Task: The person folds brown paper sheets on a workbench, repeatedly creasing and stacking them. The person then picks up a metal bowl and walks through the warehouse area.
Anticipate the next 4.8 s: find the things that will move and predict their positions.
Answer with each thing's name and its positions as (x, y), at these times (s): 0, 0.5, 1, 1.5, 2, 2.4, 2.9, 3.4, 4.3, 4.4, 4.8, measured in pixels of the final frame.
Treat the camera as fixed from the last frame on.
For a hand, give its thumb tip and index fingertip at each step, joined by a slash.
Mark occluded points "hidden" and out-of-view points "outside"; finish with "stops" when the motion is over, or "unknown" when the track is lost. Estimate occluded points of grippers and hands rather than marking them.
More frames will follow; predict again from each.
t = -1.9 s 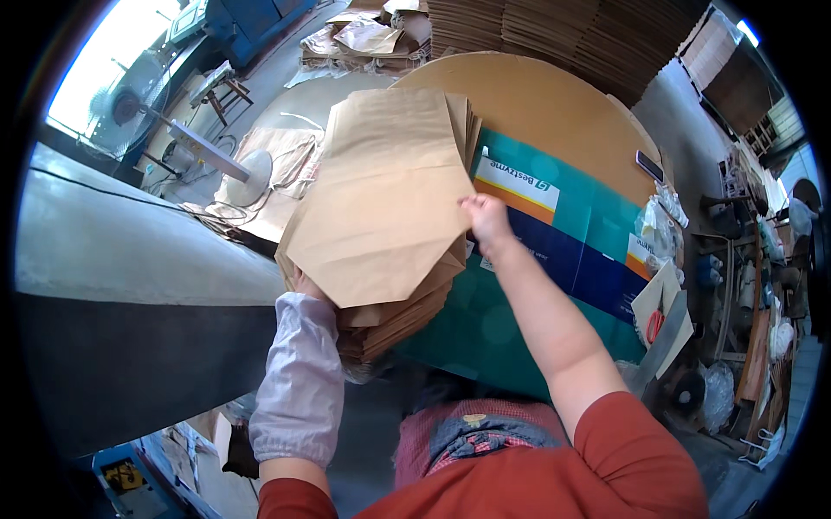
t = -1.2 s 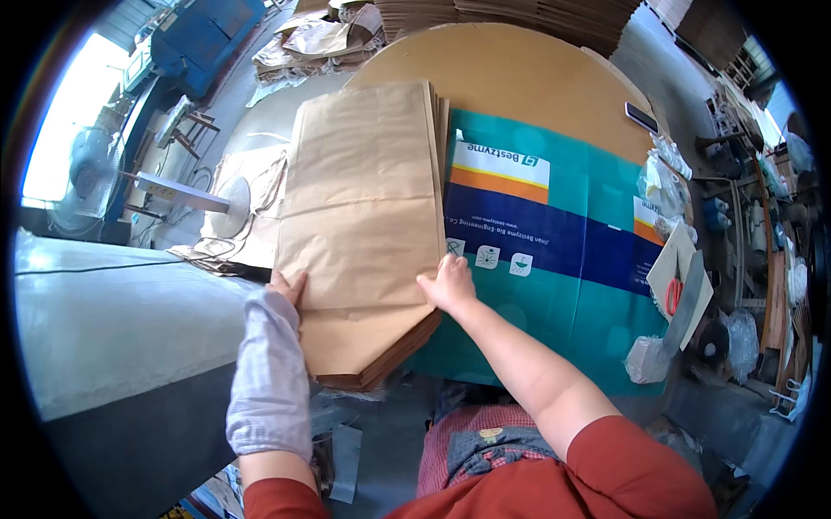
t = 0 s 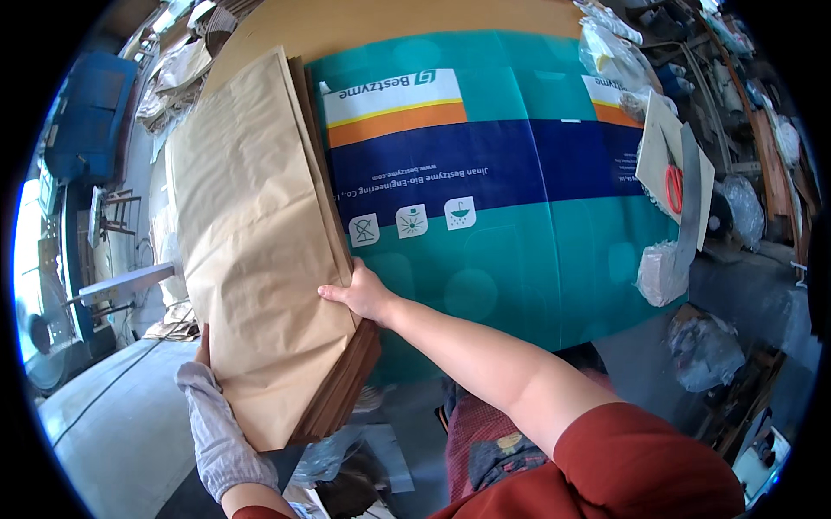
stack of brown paper bags: (264, 247) (344, 238) (461, 151) stops
left hand: (221, 321)/(226, 339) (267, 330)/(287, 338) (388, 195)/(345, 200) (465, 269)/(451, 218) (462, 293)/(450, 250) (463, 274)/(449, 227) (490, 240)/(475, 182) (492, 241)/(472, 182) (490, 254)/(472, 197) (487, 252)/(470, 193) (479, 235)/(465, 174)
right hand: (318, 288)/(336, 271) (441, 251)/(439, 239) (576, 174)/(574, 161) (540, 244)/(532, 195) (534, 260)/(525, 215) (534, 247)/(525, 201) (531, 245)/(524, 196) (497, 237)/(484, 177) (500, 248)/(485, 189) (499, 245)/(485, 187) (509, 216)/(511, 166)

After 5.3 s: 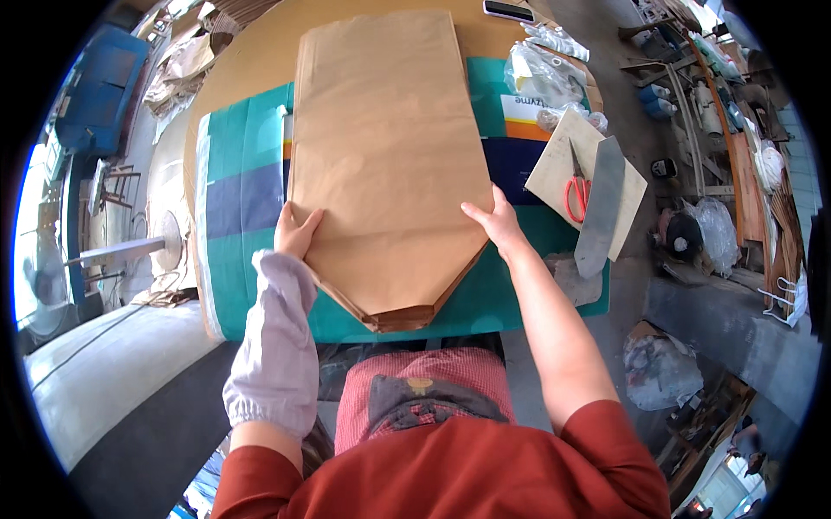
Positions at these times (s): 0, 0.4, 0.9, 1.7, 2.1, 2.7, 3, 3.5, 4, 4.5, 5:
stack of brown paper bags: (387, 166) (386, 161) (386, 161) (386, 161) (386, 161) (388, 147) (392, 113) (382, 65) (384, 53) stops
left hand: (319, 211)/(289, 199) (376, 272)/(374, 235) (380, 283)/(381, 253) (394, 299)/(395, 274) (384, 289)/(374, 259) (334, 265)/(337, 269) (332, 203)/(334, 212) (323, 147)/(327, 151) (375, 318)/(377, 295) (460, 294)/(462, 271) (538, 331)/(535, 310)
right hand: (464, 202)/(482, 184) (411, 271)/(406, 232) (417, 277)/(409, 247) (407, 296)/(400, 271) (408, 291)/(403, 264) (437, 273)/(452, 266) (431, 205)/(442, 205) (416, 133)/(434, 143) (484, 386)/(492, 382) (513, 389)/(513, 389) (531, 411)/(531, 411)

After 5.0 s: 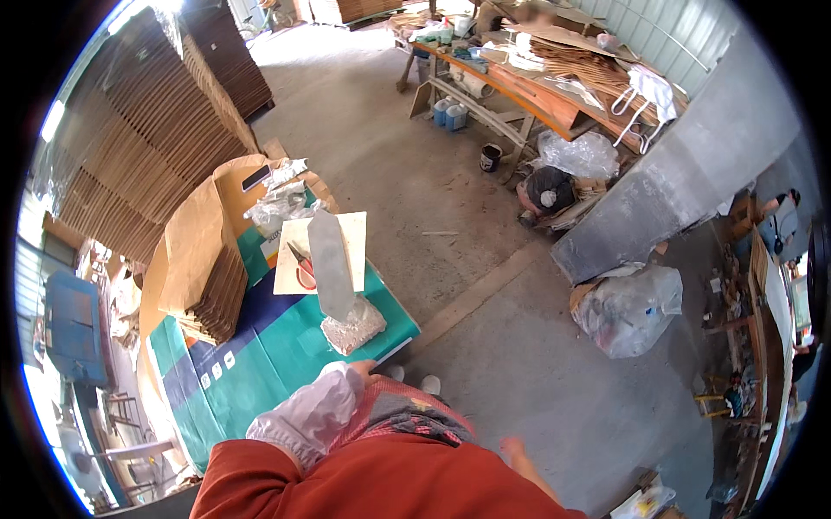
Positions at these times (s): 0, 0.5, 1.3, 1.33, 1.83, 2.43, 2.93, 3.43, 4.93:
long pointed metal plate: (331, 265) (331, 265) (328, 273) (332, 268) (426, 232) (500, 192) (345, 166) (296, 231) (297, 191)
red-handled scissors: (303, 269) (303, 269) (303, 269) (303, 269) (303, 269) (311, 276) (305, 239) (291, 244) (304, 194)
white work glove: (286, 171) (286, 171) (286, 171) (286, 171) (286, 171) (286, 171) (286, 171) (288, 170) (284, 191)
left hand: (379, 377)/(372, 363) (339, 321)/(323, 320) (328, 312)/(326, 317) (328, 308)/(329, 313) (371, 280)/(372, 284) (315, 285)/(311, 291) (316, 241)/(315, 250) (317, 257)/(306, 268) (326, 206)/(327, 214)
right hand: (500, 445)/(502, 445) (518, 417)/(518, 419) (502, 328)/(500, 326) (499, 321)/(497, 318) (454, 262)/(461, 266) (522, 217)/(524, 218) (381, 177)/(387, 183) (313, 171)/(316, 162) (302, 179)/(296, 180)

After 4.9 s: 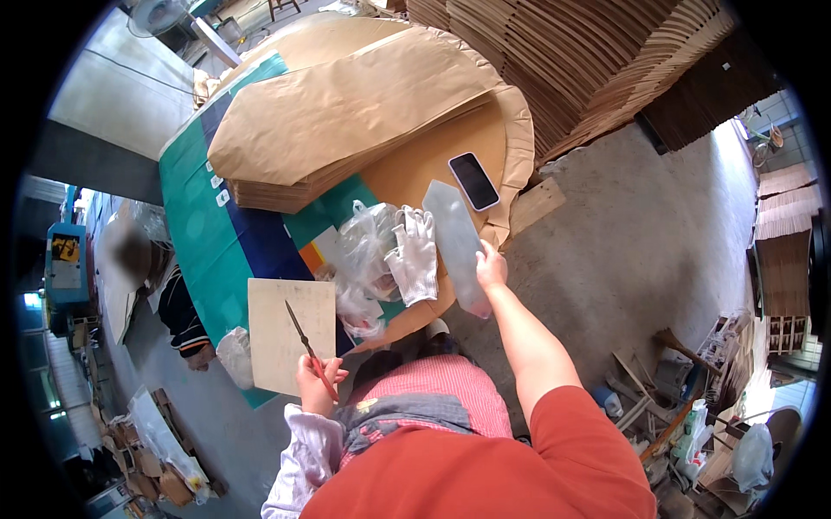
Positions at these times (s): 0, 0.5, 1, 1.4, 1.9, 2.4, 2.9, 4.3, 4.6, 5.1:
long pointed metal plate: (457, 247) (440, 240) stops
red-handled scissors: (312, 354) (349, 328) (456, 274) (454, 230) (450, 236) stops
square wooden board: (292, 336) (292, 336) (292, 336) (292, 336) (310, 331) (305, 334) (324, 311) (456, 215) (446, 247) (319, 264)
round metal bowl: hidden hidden hidden hidden hidden hidden (284, 343) (318, 309) (315, 316) (271, 375)
left hand: (337, 356)/(323, 360) (364, 332)/(357, 329) (421, 322)/(421, 311) (352, 364)/(352, 357) (274, 363)/(258, 364) (269, 368)/(273, 369) (300, 371)/(306, 370) (296, 334)/(298, 332) (303, 352)/(305, 341) (286, 413)/(286, 405)
right hand: (477, 253)/(481, 241) (427, 314)/(424, 300) (453, 295)/(461, 289) (458, 250)/(466, 242) (376, 368)/(374, 356) (335, 368)/(337, 370) (380, 340)/(375, 335) (542, 246)/(521, 236) (521, 268)/(514, 267) (415, 294)/(412, 288)

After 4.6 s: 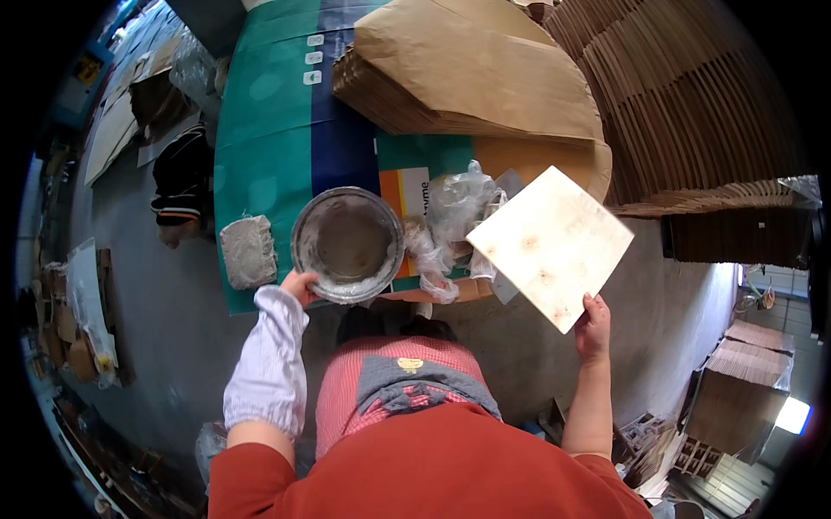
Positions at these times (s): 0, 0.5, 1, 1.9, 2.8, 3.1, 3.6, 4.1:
square wooden board: (551, 247) (489, 205) (464, 225) (462, 223) (462, 223) (462, 223) hidden hidden
round metal bowl: (347, 244) (275, 285) (280, 298) (314, 301) (517, 330) (609, 335) (675, 314) (705, 334)
left hand: (316, 275)/(319, 264) (272, 334)/(274, 325) (282, 358)/(283, 340) (297, 353)/(310, 348) (461, 363)/(469, 364) (577, 352)/(576, 352) (666, 312)/(662, 312) (705, 325)/(701, 329)
right hand: (587, 291)/(580, 287) (535, 274)/(537, 268) (483, 281)/(478, 265) unknown

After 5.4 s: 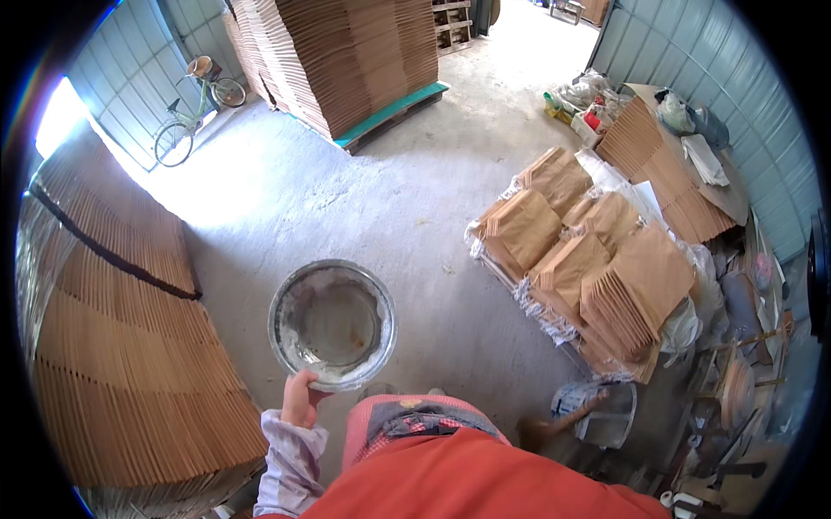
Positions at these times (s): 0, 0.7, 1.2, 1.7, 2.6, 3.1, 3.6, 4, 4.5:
round metal bowl: (332, 324) (387, 118) (433, 70) (466, 36) (489, 20) (514, 9) (530, 11) (548, 9) (577, 17)
left hand: (312, 374)/(322, 368) (366, 135)/(372, 137) (415, 74)/(420, 79) (453, 37)/(456, 42) (481, 20)/(484, 24) (508, 10)/(509, 12) (524, 9)/(526, 12) (541, 7)/(543, 9) (570, 13)/(572, 16)
right hand: (507, 383)/(509, 380) (501, 294)/(503, 298) (510, 157)/(512, 161) (516, 132)/(516, 137) (531, 54)/(531, 56) (546, 79)/(547, 84) (555, 41)/(555, 44) (560, 53)/(560, 56) (581, 49)/(581, 52)

